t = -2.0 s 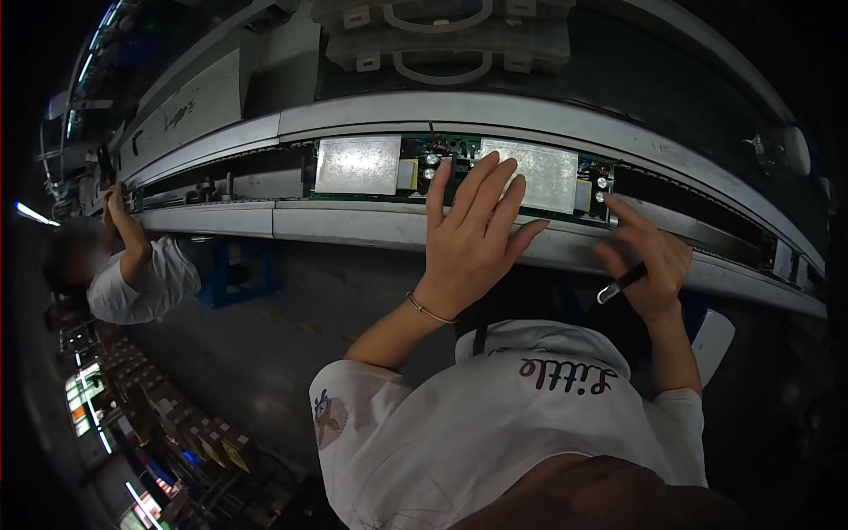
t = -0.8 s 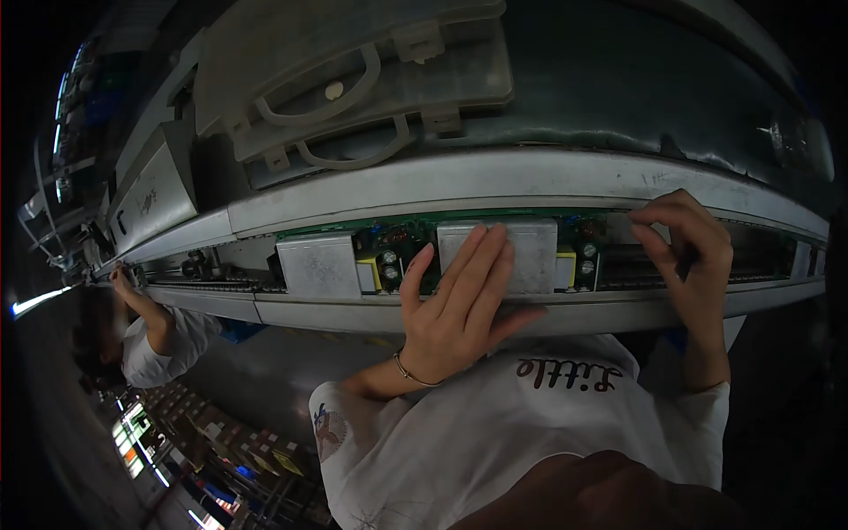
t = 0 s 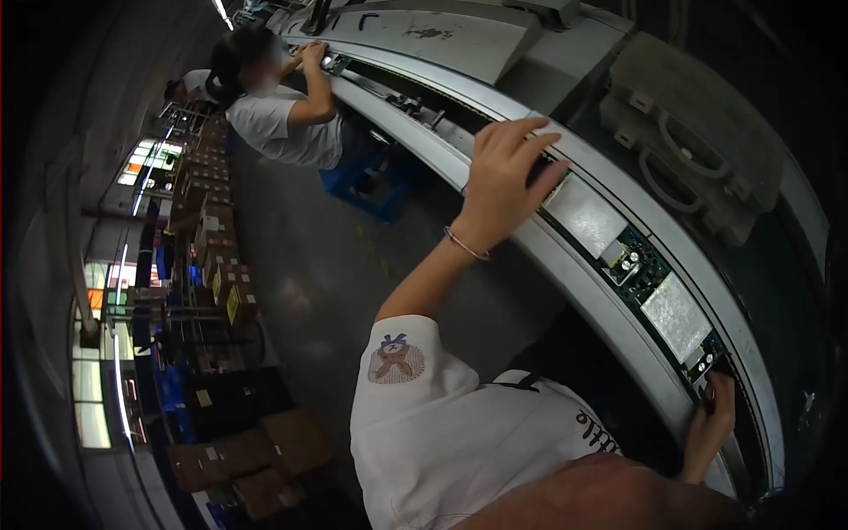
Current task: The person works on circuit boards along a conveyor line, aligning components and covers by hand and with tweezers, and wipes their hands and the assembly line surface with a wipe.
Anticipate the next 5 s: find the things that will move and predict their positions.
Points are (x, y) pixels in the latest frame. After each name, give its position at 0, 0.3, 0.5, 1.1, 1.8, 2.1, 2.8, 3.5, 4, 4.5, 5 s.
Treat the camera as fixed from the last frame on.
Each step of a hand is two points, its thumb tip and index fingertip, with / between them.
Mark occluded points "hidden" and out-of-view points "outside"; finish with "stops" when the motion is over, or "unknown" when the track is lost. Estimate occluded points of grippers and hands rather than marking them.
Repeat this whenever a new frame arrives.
left hand: (559, 167)/(556, 138) (400, 78)/(397, 69) (358, 68)/(367, 65) (348, 59)/(356, 58) (375, 75)/(383, 75) (353, 74)/(358, 75) (316, 53)/(318, 50) (307, 62)/(317, 61) (320, 53)/(311, 53) (326, 72)/(331, 69) (592, 118)/(605, 108)
right hand: (706, 410)/(711, 375) (708, 407)/(714, 375) (698, 408)/(709, 381) (696, 395)/(704, 377) (708, 397)/(712, 370) (715, 395)/(717, 370) (712, 397)/(717, 371) (713, 401)/(720, 373) (715, 405)/(723, 375) (704, 409)/(714, 382) (702, 404)/(711, 383)

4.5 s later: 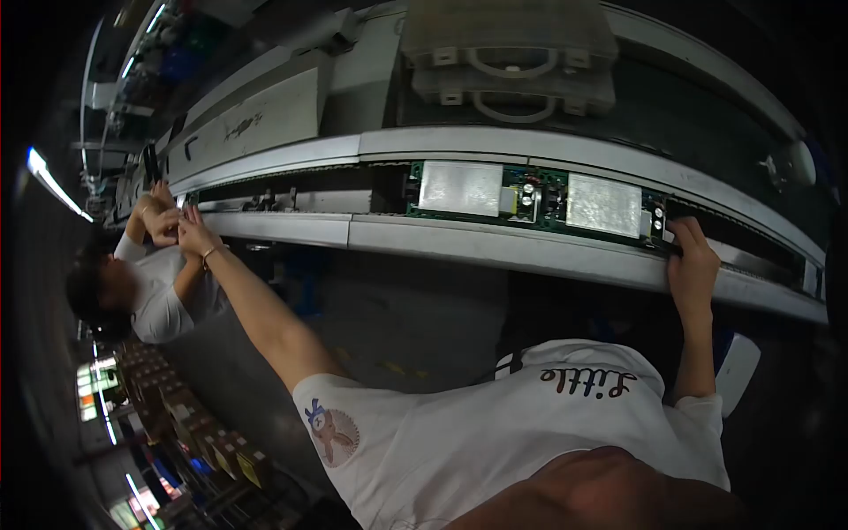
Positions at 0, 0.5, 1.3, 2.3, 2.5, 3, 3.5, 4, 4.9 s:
black tweezers: (665, 248) (665, 249) (663, 254) (668, 253) (679, 253) (735, 237) (753, 227) (704, 172) (687, 181)
thin brown wire sleeve: hidden hidden hidden (663, 183) (667, 169) (694, 198) (713, 192) (682, 187) hidden
left hand: (177, 220)/(180, 215) (388, 104)/(397, 87) (649, 178)/(647, 175) (663, 174)/(658, 172) (655, 159)/(653, 155) (683, 207)/(693, 190) (649, 221)/(664, 187) (553, 220)/(559, 197) (554, 221)/(565, 204)
right hand: (683, 252)/(672, 225) (677, 249)/(670, 227) (676, 248)/(669, 230) (679, 252)/(671, 228) (688, 251)/(682, 223) (697, 212)/(697, 205) (722, 201)/(723, 192) (691, 178)/(694, 174) (692, 187)/(699, 182)

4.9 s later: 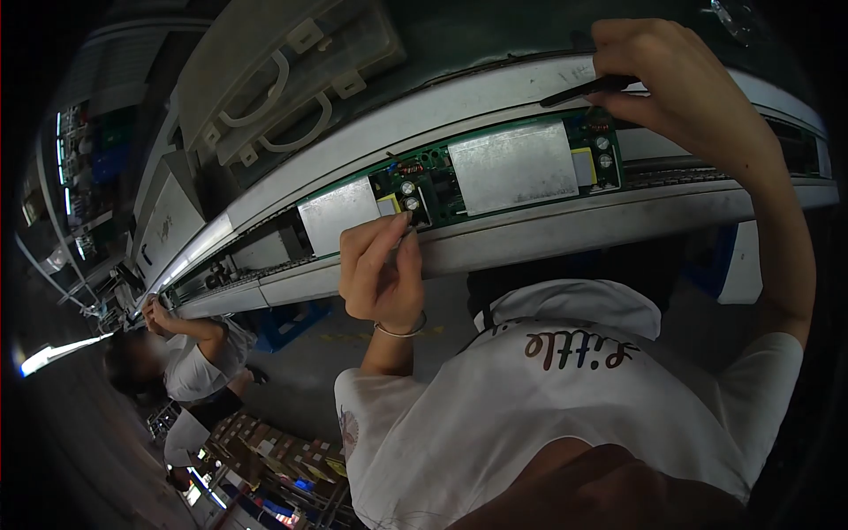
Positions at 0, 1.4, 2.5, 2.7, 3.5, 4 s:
green circuit board with silver cover: (527, 164) (527, 164) (527, 164) (527, 164) (527, 164) (571, 153)
green circuit board with silver cover: (355, 212) (355, 212) (355, 212) (355, 212) (355, 212) (397, 192)
black tweezers: (587, 90) (588, 80) (597, 86) (608, 87) (706, 125) (586, 230)
left hand: (407, 230)/(398, 216) (562, 119)/(551, 104) (503, 111)/(503, 95) (488, 131)/(489, 112) (428, 217)/(417, 195) (445, 225)/(431, 201)
right hand: (601, 97)/(610, 84) (610, 97)/(621, 79) (612, 104)/(627, 85) (619, 104)/(635, 84) (650, 133)/(640, 89) (591, 208)/(554, 165)

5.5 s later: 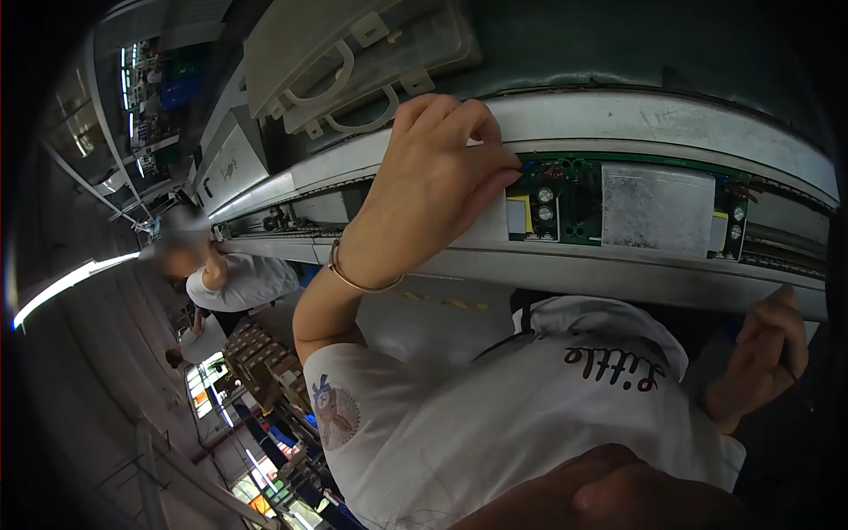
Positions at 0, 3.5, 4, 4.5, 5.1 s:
green circuit board with silver cover: (662, 208) (662, 208) (662, 208) (735, 230) (740, 232)
green circuit board with silver cover: (510, 205) (510, 205) (510, 205) (550, 202) (558, 200)
black tweezers: (791, 374) (779, 398) (774, 409) (714, 329) (728, 321)
right hand: (768, 331)/(751, 308) (756, 386)/(742, 355) (748, 362)/(741, 341) (705, 286)/(717, 257) (725, 274)/(731, 243)

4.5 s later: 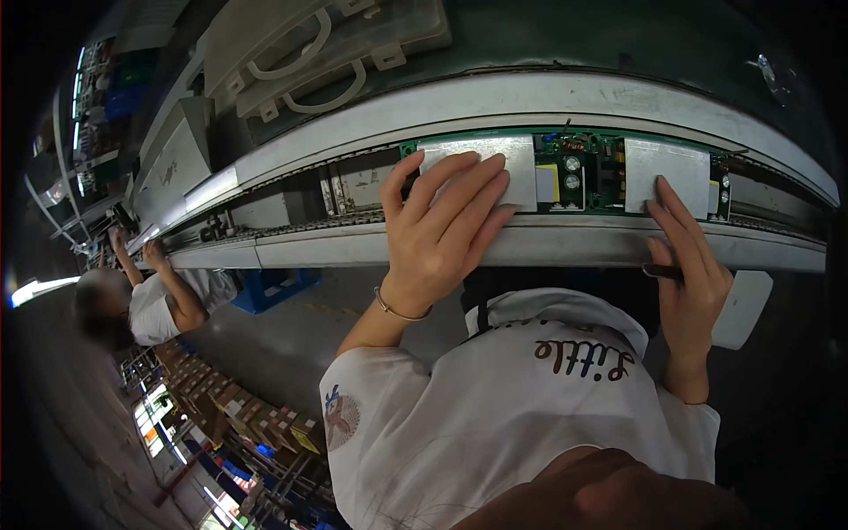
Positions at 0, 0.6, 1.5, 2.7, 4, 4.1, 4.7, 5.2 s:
green circuit board with silver cover: (669, 178) (673, 178) (696, 151) (696, 177) (709, 183) (709, 183) (720, 192) (735, 199)
green circuit board with silver cover: (493, 171) (502, 168) (521, 170) (533, 172) (548, 163) (548, 163) (552, 163) (564, 162)
black tweezers: (665, 272) (677, 262) (709, 225) hidden (646, 265) (645, 264) (634, 280) (630, 270)
left hand: (500, 208)/(501, 177) (506, 227)/(506, 197) (481, 235)/(485, 222) (475, 233)/(478, 215) (602, 268)/(622, 242) (608, 252)/(632, 224) (598, 242)/(612, 186) (591, 235)/(605, 177)
right hand: (648, 235)/(656, 207) (665, 221)/(667, 194) (692, 173)/(674, 178) (719, 257)/(705, 276) (641, 226)/(658, 246) (639, 227)/(655, 246) (624, 241)/(649, 261) (627, 234)/(653, 255)

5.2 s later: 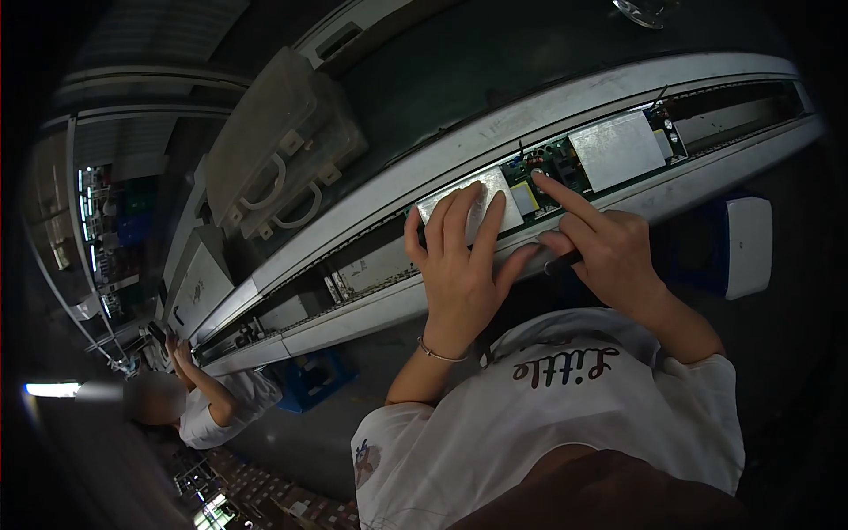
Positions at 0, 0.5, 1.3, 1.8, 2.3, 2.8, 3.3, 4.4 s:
green circuit board with silver cover: (621, 150) (640, 142) (613, 157) (629, 139) (589, 146) (564, 148) stops
green circuit board with silver cover: (480, 201) (478, 208) (462, 220) (490, 206) (475, 202) (464, 205) (471, 205) (478, 199)
black tweezers: (563, 262) (762, 227) (746, 174) (730, 181) (557, 212) (511, 225) (523, 220) (502, 247)
left hand: (523, 249)/(503, 199) (494, 259)/(453, 219) (463, 240)/(435, 210) (475, 255)/(463, 236) (500, 256)/(485, 237) (500, 266)/(497, 243) (486, 266)/(497, 243) (493, 270)/(505, 249)
right hand: (546, 234)/(581, 240) (782, 219)/(728, 217) (754, 180)/(724, 165) (700, 155)/(697, 146) (560, 224)/(552, 205) (500, 216)/(498, 198) (516, 213)/(513, 200) (497, 271)/(504, 240)

